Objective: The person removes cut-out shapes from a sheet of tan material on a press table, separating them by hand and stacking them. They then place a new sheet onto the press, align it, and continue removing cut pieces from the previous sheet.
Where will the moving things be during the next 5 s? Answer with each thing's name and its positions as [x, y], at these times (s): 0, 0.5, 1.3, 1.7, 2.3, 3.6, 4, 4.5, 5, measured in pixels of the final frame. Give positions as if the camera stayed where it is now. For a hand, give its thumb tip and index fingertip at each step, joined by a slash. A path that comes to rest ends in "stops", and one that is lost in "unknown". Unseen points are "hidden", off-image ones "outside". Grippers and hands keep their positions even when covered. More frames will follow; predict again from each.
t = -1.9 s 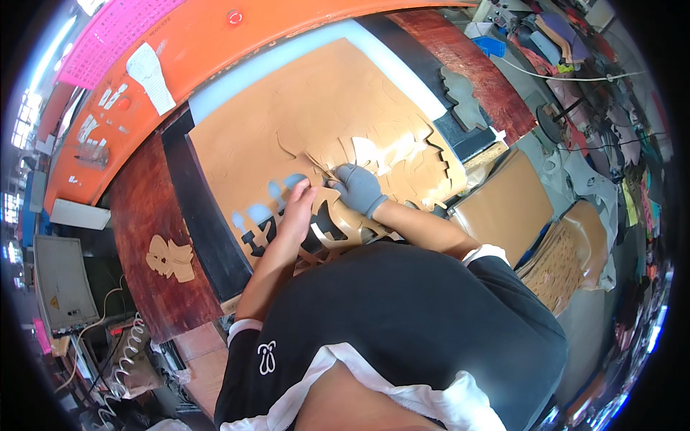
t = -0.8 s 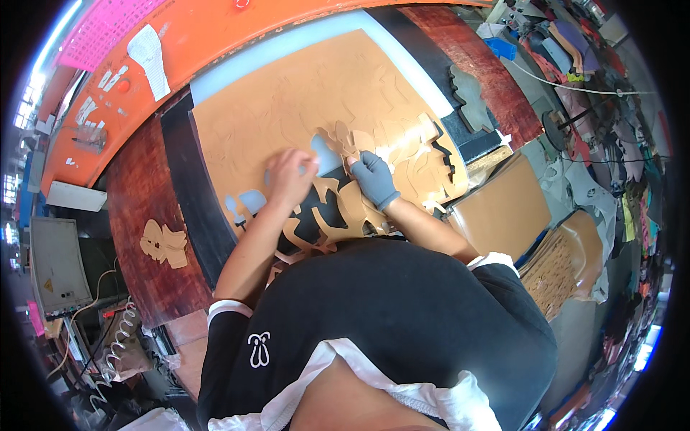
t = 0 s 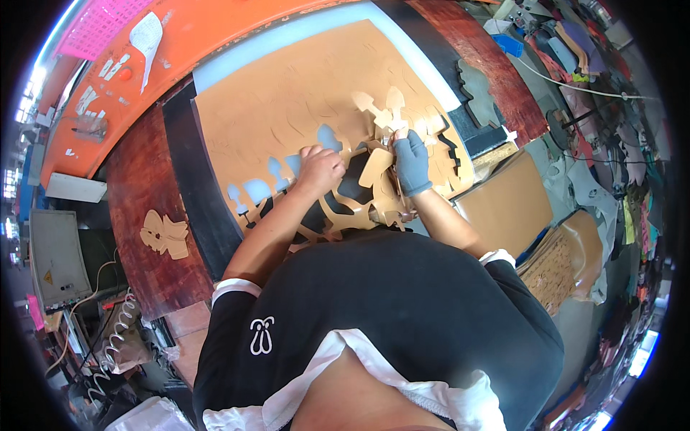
tan die-cut sheet: [327, 127] [329, 124] [339, 126] [340, 126] [340, 122] [343, 124] [345, 124] [345, 120] [348, 119]
bunch of tan cut-out pieces: [383, 131] [392, 131] [421, 123] [410, 133] [416, 132] [394, 136] [393, 132] [393, 130] [474, 127]
left hand: [341, 165]/[334, 168] [337, 165]/[327, 134] [364, 161]/[358, 142] [379, 175]/[376, 185] [366, 154]/[363, 159] [377, 144]/[386, 144] [373, 141]/[380, 146] [372, 142]/[365, 129] [361, 145]/[356, 120]
right hand: [397, 133]/[391, 143] [416, 126]/[406, 132] [438, 123]/[425, 127] [434, 120]/[424, 122] [422, 129]/[426, 133] [388, 148]/[397, 144] [393, 146]/[398, 151] [393, 144]/[395, 143] [480, 129]/[470, 125]

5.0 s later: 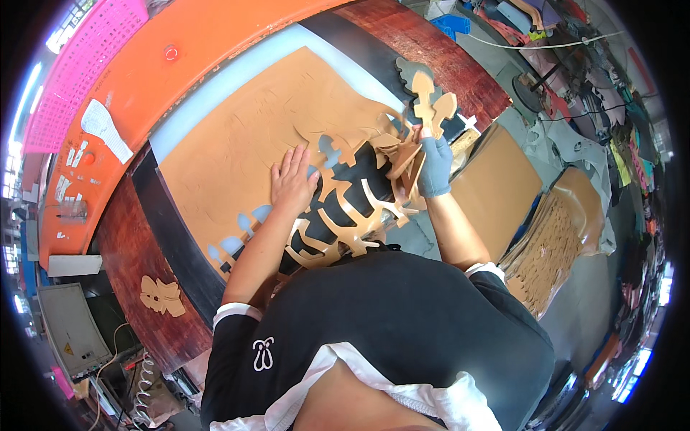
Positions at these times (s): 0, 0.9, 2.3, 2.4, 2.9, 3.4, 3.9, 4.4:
tan die-cut sheet: [293, 156] [302, 155] [301, 150] [301, 149] [307, 146] [321, 152] [317, 159] [294, 162]
bunch of tan cut-out pieces: [420, 129] [393, 145] [389, 137] [392, 136] [490, 137] [521, 139] [577, 175] [381, 129]
left hand: [315, 175]/[305, 152] [369, 170]/[362, 170] [376, 149]/[380, 146] [366, 147]/[359, 137] [351, 149]/[349, 127] [346, 148]/[343, 124] [366, 136]/[366, 116] [416, 162]/[397, 126]
right hand: [427, 129]/[417, 127] [399, 146]/[403, 142] [390, 153]/[394, 150] [392, 151]/[395, 147] [499, 140]/[492, 136] [533, 146]/[529, 134] [584, 180]/[584, 164] [384, 161]/[387, 140]

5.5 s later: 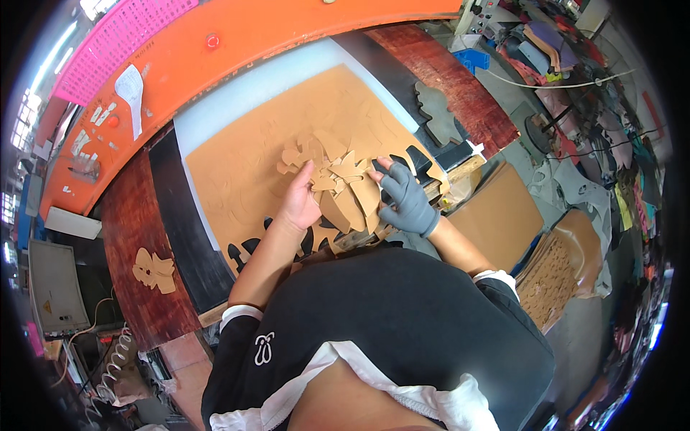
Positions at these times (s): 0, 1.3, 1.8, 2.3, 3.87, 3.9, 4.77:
bunch of tan cut-out pieces: [336, 181] [335, 196] [336, 189] [334, 196] [327, 178] stops
left hand: [310, 161]/[333, 156] [317, 175]/[329, 173] [313, 178]/[328, 174] [296, 177]/[321, 170] [302, 178]/[322, 166] [304, 178]/[323, 166] [315, 186]/[326, 175]
right hand: [381, 204]/[372, 173] [370, 190]/[362, 186] [356, 155]/[351, 154] [355, 177]/[350, 179] [390, 186]/[385, 174] [395, 179]/[392, 163] [360, 196]/[364, 181]

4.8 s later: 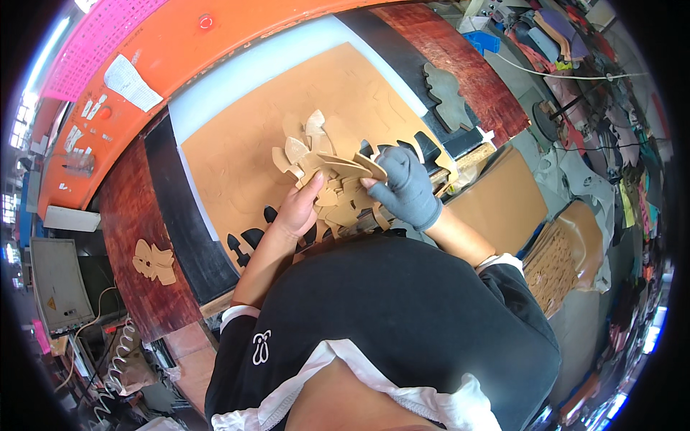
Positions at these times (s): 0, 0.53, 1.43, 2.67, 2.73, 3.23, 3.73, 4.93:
bunch of tan cut-out pieces: [329, 167] [319, 175] [338, 175] [325, 150] [326, 147] [303, 123] [285, 121] [296, 163]
left hand: [317, 174]/[329, 161] [318, 174]/[334, 162] [332, 179]/[337, 167] [307, 149]/[326, 144] [304, 145]/[322, 141] [260, 134]/[286, 100] [255, 135]/[277, 121] [288, 162]/[296, 152]
right hand: [366, 187]/[370, 171] [354, 214]/[351, 203] [357, 190]/[353, 187] [354, 144]/[348, 147] [351, 138]/[347, 145] [313, 84]/[310, 95] [299, 83]/[298, 78] [304, 148]/[294, 149]

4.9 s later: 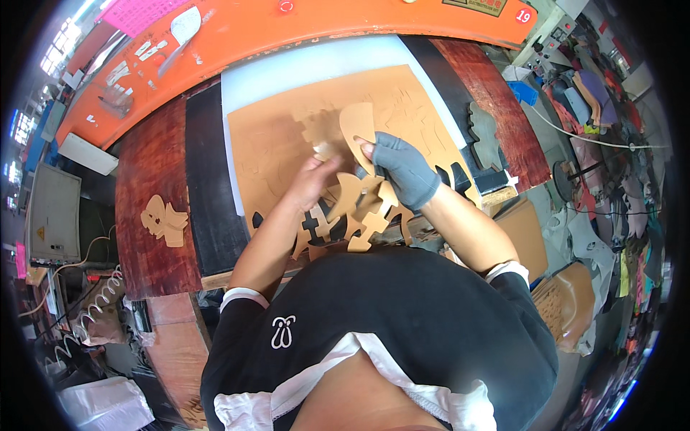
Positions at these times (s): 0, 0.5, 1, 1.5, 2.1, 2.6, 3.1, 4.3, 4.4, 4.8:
bunch of tan cut-out pieces: [347, 159] [303, 146] [337, 152] [345, 163] [335, 171] [330, 173] [336, 163] [159, 208] [169, 218] [170, 220]
left hand: [336, 157]/[345, 151] [317, 162]/[314, 150] [333, 175]/[340, 165] [355, 186]/[357, 176] [354, 176]/[360, 174] [342, 164]/[354, 157] [348, 172]/[357, 162] [153, 205]/[159, 198] [160, 216]/[164, 213] [160, 223]/[156, 230]
right hand: [365, 146]/[354, 145] [400, 123]/[392, 115] [403, 132]/[399, 117] [358, 184]/[360, 156] [359, 191]/[355, 169] [355, 196]/[351, 192] [352, 158]/[352, 151] [384, 173]/[389, 157] [382, 173]/[388, 156] [377, 176]/[383, 158]

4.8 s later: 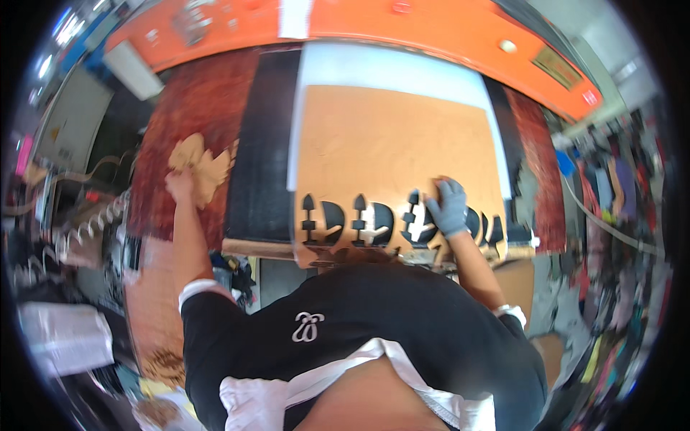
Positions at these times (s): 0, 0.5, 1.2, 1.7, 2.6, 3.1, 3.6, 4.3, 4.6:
left hand: [189, 167]/[181, 172] [365, 177]/[352, 153] [240, 173]/[236, 150] [208, 168]/[208, 165] [179, 175]/[185, 169] [176, 180]/[180, 172] [205, 178]/[188, 170] [183, 183]/[187, 176] [182, 181]/[186, 175]
right hand: [427, 197]/[437, 183] [435, 194]/[440, 185] [421, 181]/[426, 170] [426, 182]/[431, 172] [236, 171]/[224, 149] [231, 174]/[229, 163] [224, 158]/[224, 161] stops

